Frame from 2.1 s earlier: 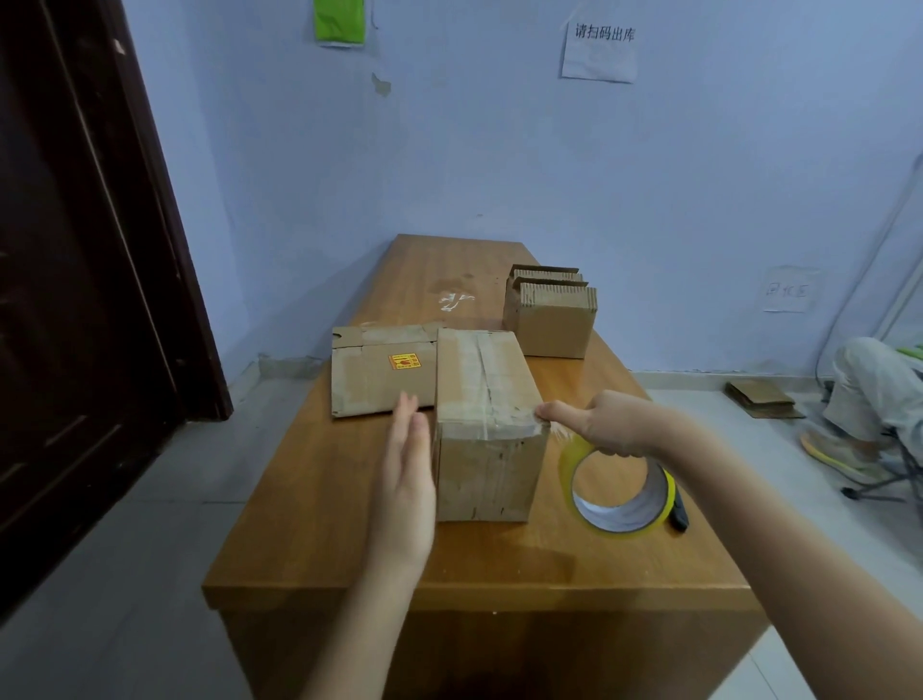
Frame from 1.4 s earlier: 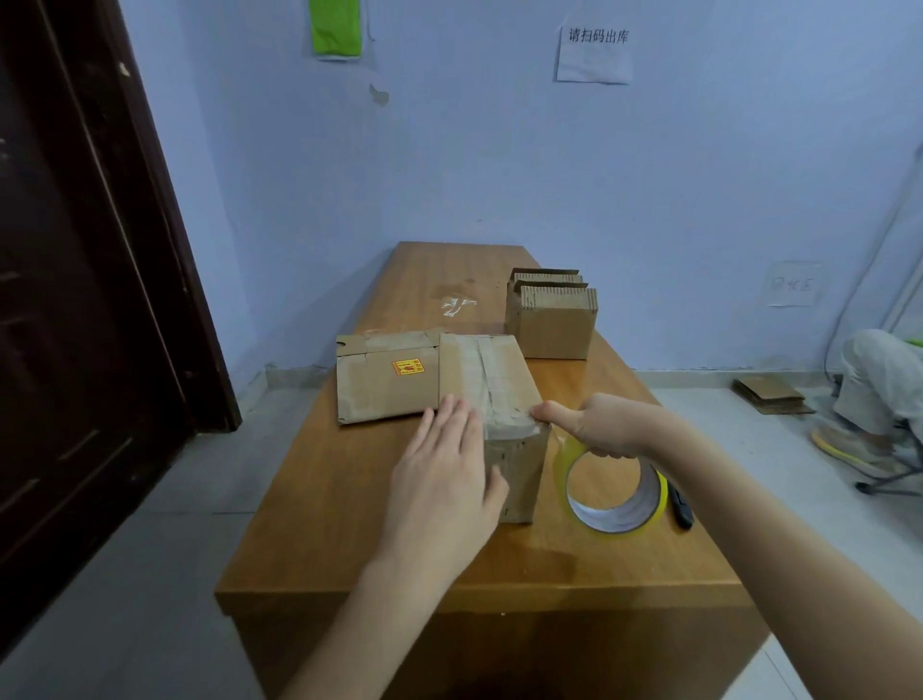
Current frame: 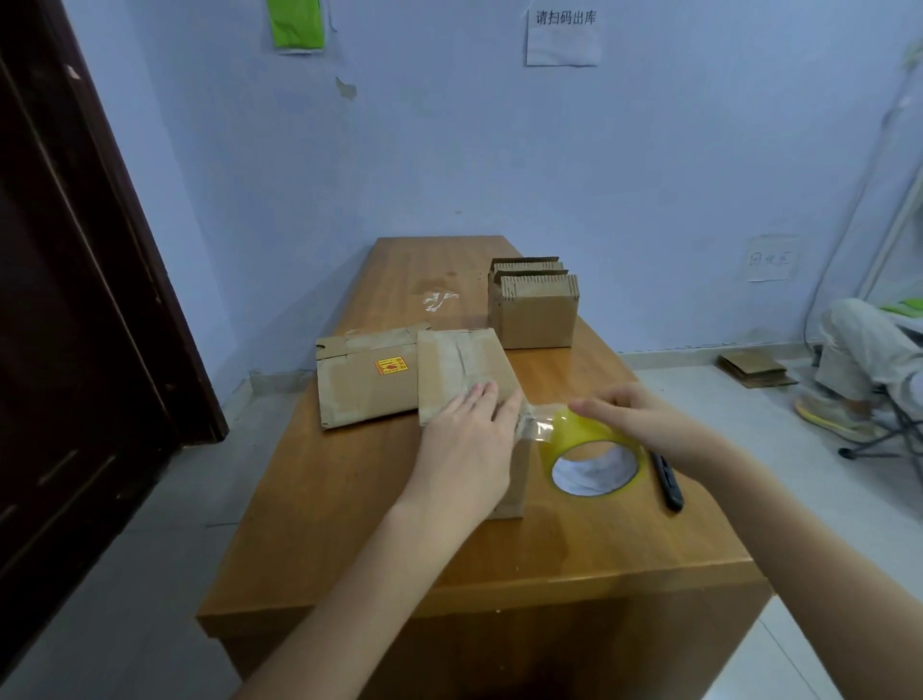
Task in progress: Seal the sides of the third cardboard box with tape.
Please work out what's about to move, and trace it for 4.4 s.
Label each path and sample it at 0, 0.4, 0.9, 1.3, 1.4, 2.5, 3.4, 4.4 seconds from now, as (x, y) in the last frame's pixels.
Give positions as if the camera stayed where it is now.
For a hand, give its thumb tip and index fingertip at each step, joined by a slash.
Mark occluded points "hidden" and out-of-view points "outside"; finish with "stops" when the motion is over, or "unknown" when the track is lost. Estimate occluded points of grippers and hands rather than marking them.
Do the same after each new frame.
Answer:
taped cardboard box: (470, 404) (470, 407) (476, 403) (476, 403) (476, 403) (475, 404) (477, 404) (483, 421)
yellow tape roll: (591, 453) (610, 456) (639, 482) (627, 492) (619, 497) (608, 485) stops
black utility knife: (666, 481) (666, 481) (666, 481) (666, 481) (666, 481) (666, 481) (666, 481) (675, 458)
left hand: (509, 419)/(521, 367) (464, 458)/(495, 415) (495, 420)/(525, 362) (517, 412)/(527, 358) (525, 420)/(527, 361) (521, 429)/(534, 360) (517, 421)/(533, 356) (537, 423)/(536, 382)
right hand: (558, 400)/(606, 424) (589, 387)/(618, 411) (557, 405)/(620, 450) (549, 411)/(582, 427) (543, 417)/(577, 433) (512, 426)/(516, 386) (503, 475)/(512, 404) (675, 460)/(688, 464)

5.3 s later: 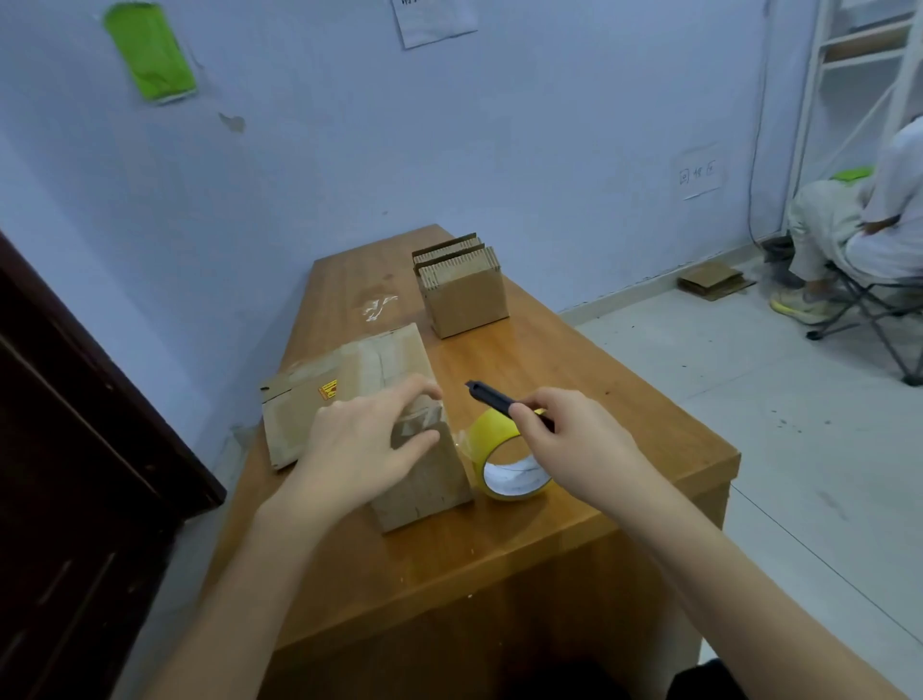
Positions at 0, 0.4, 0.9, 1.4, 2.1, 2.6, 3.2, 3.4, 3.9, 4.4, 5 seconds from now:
taped cardboard box: (411, 424) (407, 426) (405, 429) (396, 433) stops
yellow tape roll: (509, 453) (509, 453) (509, 453) (509, 453) (509, 453) (509, 453) (509, 453) (509, 453) (500, 472) (515, 510) (562, 468)
black utility knife: (508, 406) (486, 425) (488, 455) (465, 500) (530, 386) (605, 397) hidden hidden hidden (590, 440) (590, 440)
left hand: (440, 420)/(443, 387) (425, 420)/(441, 368) (394, 433)/(443, 367) (384, 446)/(438, 373) (419, 448)/(439, 375) (421, 448)/(438, 374) (422, 439)/(439, 372) (420, 435)/(436, 395) (434, 427)/(443, 388) (437, 433)/(448, 403) (433, 405)/(418, 384)
right hand: (512, 396)/(510, 419) (497, 410)/(482, 400) (498, 443)/(474, 428) (480, 480)/(456, 467) (550, 381)/(551, 376) (610, 403)/(633, 400) (579, 393)/(595, 384) (454, 378)/(458, 393) (451, 432)/(457, 442) (476, 438)/(484, 456) (550, 480)/(538, 460)

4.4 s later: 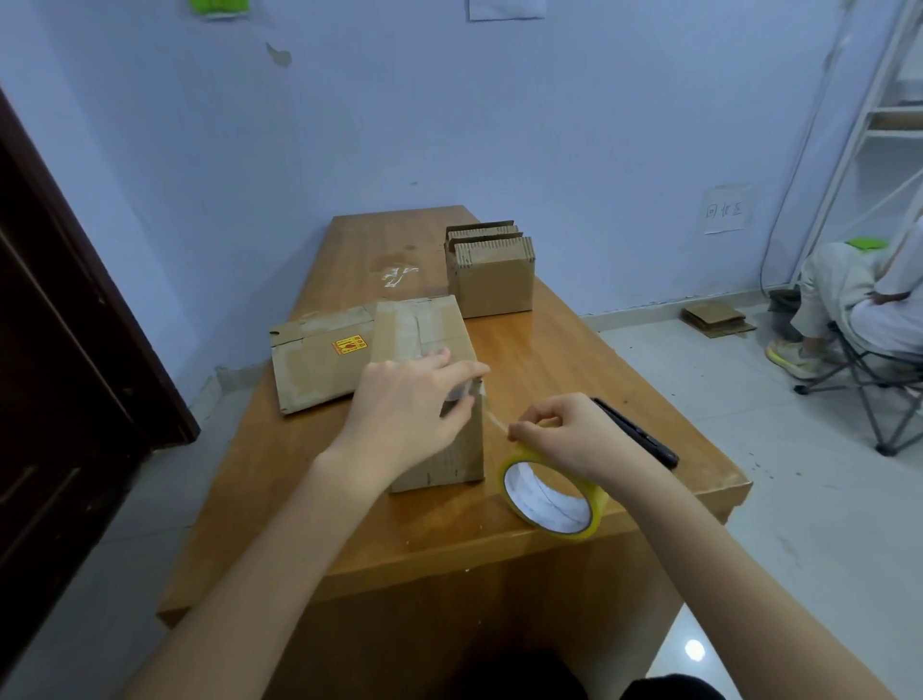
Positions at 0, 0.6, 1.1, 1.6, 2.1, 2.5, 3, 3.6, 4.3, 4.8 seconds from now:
taped cardboard box: (430, 390) (430, 392) (421, 392) (416, 395) (410, 393) (407, 394) (413, 395) (411, 399) (411, 392) (411, 390)
yellow tape roll: (551, 494) (596, 462) (562, 456) stops
left hand: (471, 407)/(487, 379) (476, 378)/(460, 355) (473, 386)/(463, 359) (362, 417)/(396, 381) (387, 416)/(387, 383) (380, 393)/(388, 384) (401, 418)/(389, 388) (394, 371)/(386, 395) (404, 396)/(383, 375) (415, 391)/(380, 377)
right hand: (505, 419)/(508, 438) (564, 474)/(563, 452) (522, 384)/(516, 336) (484, 403)/(453, 383) (461, 402)/(453, 378) (465, 385)/(454, 376) (460, 401)/(457, 378) (454, 360)/(458, 378) (445, 394)/(457, 377) (441, 386)/(458, 380)

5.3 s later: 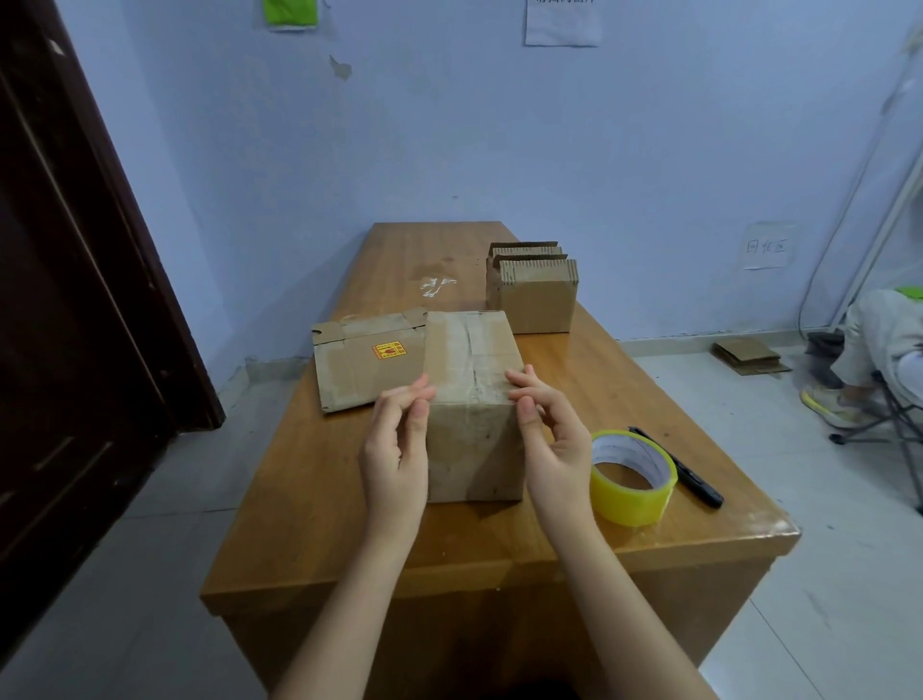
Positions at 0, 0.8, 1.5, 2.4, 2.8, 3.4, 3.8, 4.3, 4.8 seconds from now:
yellow tape roll: (627, 478) (627, 478) (627, 478) (627, 478) (627, 486) (685, 433) (649, 423) (625, 385) (636, 372)
left hand: (421, 400)/(436, 390) (483, 437)/(446, 399) (429, 333)/(416, 349) (428, 293)/(437, 297) (471, 341)/(482, 343) (608, 406)/(623, 348) (569, 357)/(586, 343) (541, 323)/(558, 328) (481, 318)/(499, 323)
right hand: (516, 399)/(504, 398) (480, 321)/(485, 314) (515, 370)/(560, 382) (598, 457)/(625, 411) (596, 507)/(627, 419) (669, 478)/(657, 341) (639, 467)/(632, 335) (620, 417)/(635, 316) (634, 373)/(664, 364)

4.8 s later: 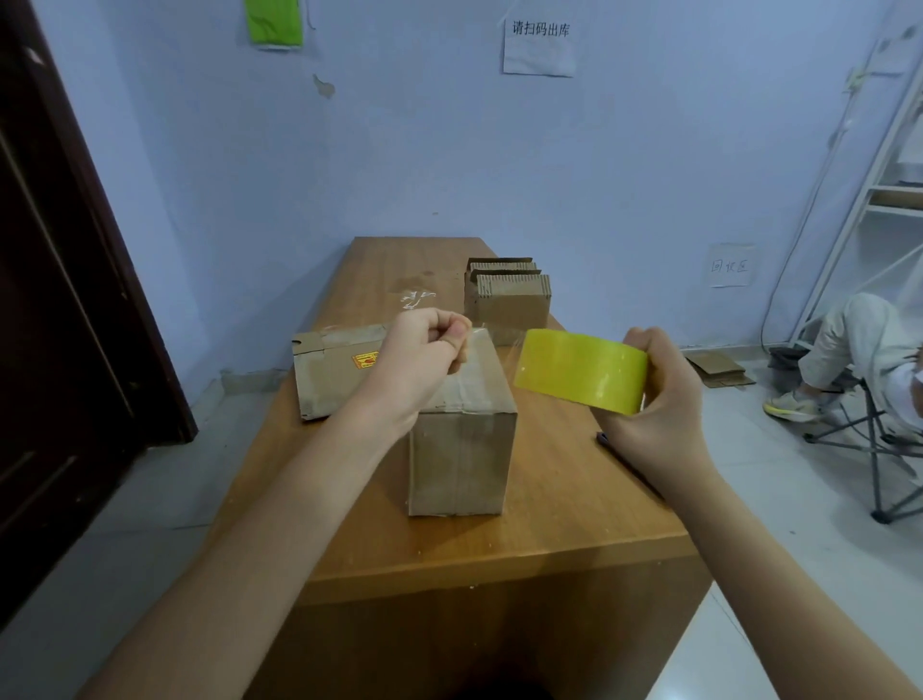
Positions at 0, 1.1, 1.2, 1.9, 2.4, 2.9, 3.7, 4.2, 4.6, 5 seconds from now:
taped cardboard box: (463, 421) (463, 421) (463, 421) (463, 421) (463, 421) (463, 421) (453, 416) (450, 415) (450, 414) (452, 406)
yellow tape roll: (583, 369) (566, 422) (568, 416) (590, 428) (593, 433) (578, 434) (578, 460) stops
left hand: (455, 326)/(471, 330) (362, 388)/(365, 401) (368, 390)/(371, 400) (379, 378)/(373, 401) (382, 378)/(378, 391) (384, 396)/(380, 414) (380, 408)/(380, 385) (422, 418)/(389, 378) (429, 424)/(389, 370) (482, 463)/(459, 417)
right hand: (591, 376)/(618, 368) (515, 343)/(559, 376) (517, 344)/(564, 369) (509, 375)/(560, 384) (504, 385)/(556, 392) (499, 391)/(558, 406) (479, 393)/(538, 441) stops

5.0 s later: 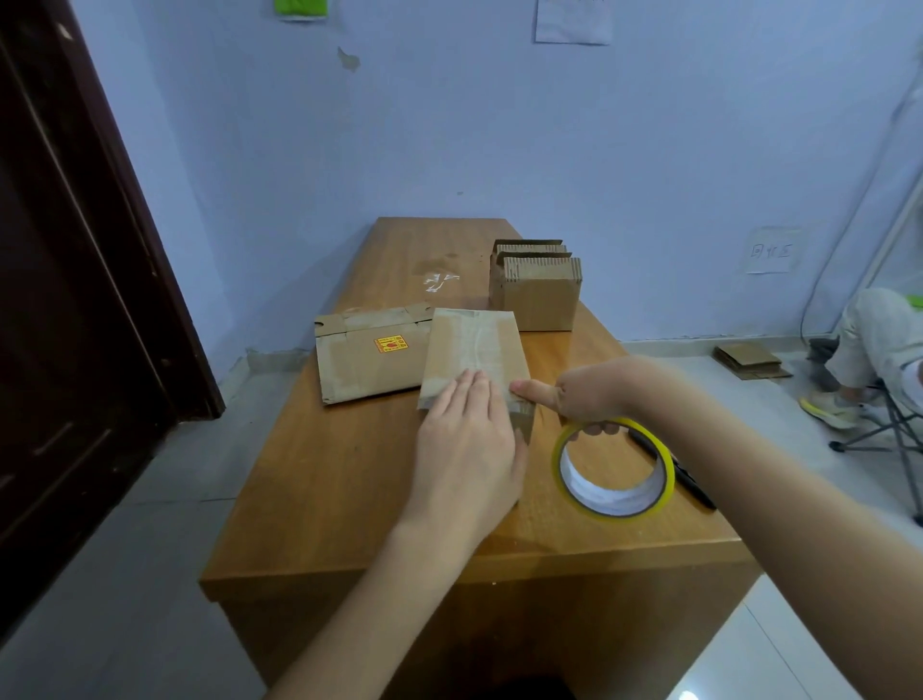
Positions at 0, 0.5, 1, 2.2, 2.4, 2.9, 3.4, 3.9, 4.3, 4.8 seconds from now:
yellow tape roll: (613, 466) (579, 448) (616, 448) (651, 457) stops
black utility knife: (682, 478) (682, 478) (682, 478) (682, 478) (682, 478) (682, 478) (663, 451) (686, 384) (606, 418) (577, 430)
left hand: (509, 458)/(486, 408) (487, 439)/(492, 408) (469, 461)/(492, 398) (523, 390)/(524, 337) (527, 391)/(526, 339) (510, 431)/(500, 380) (547, 389)/(519, 362) (533, 392)/(511, 372) (534, 391)/(514, 370) (532, 389)/(515, 363)
right hand: (502, 382)/(575, 437) (558, 409)/(578, 426) (593, 383)/(646, 417) (525, 423)/(520, 387) (514, 425)/(519, 396) (535, 399)/(532, 367) (648, 454)/(670, 457) (687, 386)/(693, 393) (624, 414)/(596, 411) (589, 421)/(566, 401)

